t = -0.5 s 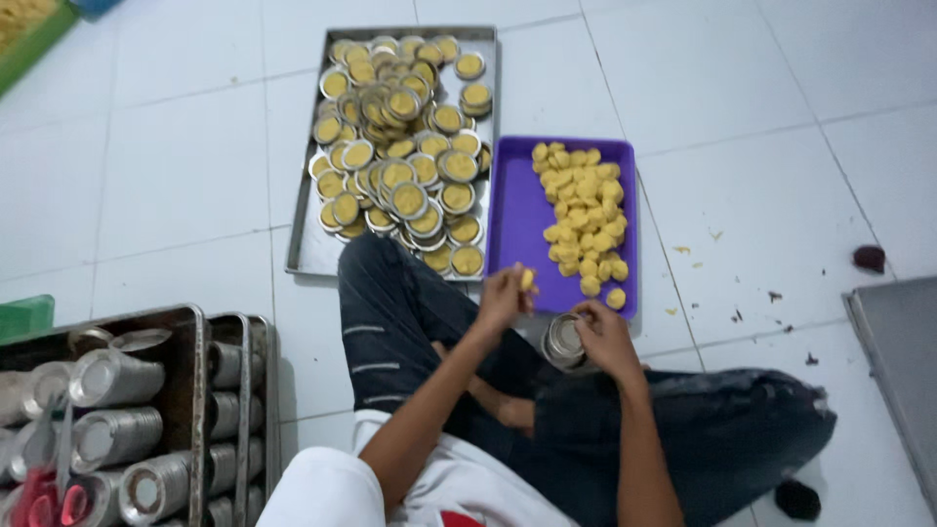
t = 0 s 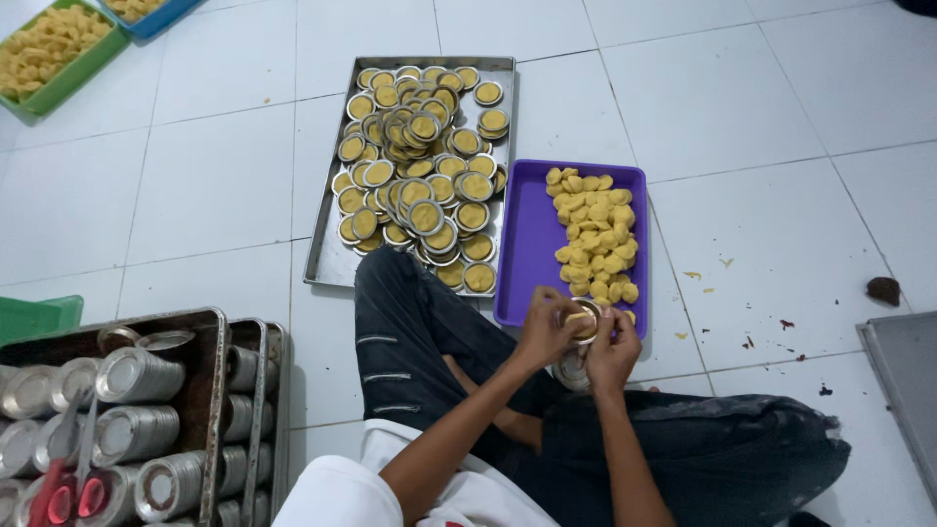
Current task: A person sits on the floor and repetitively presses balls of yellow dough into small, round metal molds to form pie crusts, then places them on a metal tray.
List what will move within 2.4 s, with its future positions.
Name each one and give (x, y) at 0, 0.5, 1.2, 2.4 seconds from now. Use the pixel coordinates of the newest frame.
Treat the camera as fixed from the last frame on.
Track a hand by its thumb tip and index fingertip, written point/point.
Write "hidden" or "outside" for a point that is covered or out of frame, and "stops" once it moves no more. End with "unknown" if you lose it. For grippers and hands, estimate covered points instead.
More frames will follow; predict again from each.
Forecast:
small round metal mold: (581, 319) (580, 314) (445, 239) (445, 239)
yellow dough ball: (577, 316) (580, 312) (445, 239) (445, 239)
small round metal mold: (572, 372) (572, 372) (573, 365) (578, 319)
left hand: (591, 320)/(582, 311) (582, 307)/(583, 313) (441, 251)/(438, 233) (562, 290)/(559, 293)
right hand: (617, 310)/(606, 309) (603, 308)/(590, 308) (577, 354)/(580, 336) (586, 311)/(584, 301)

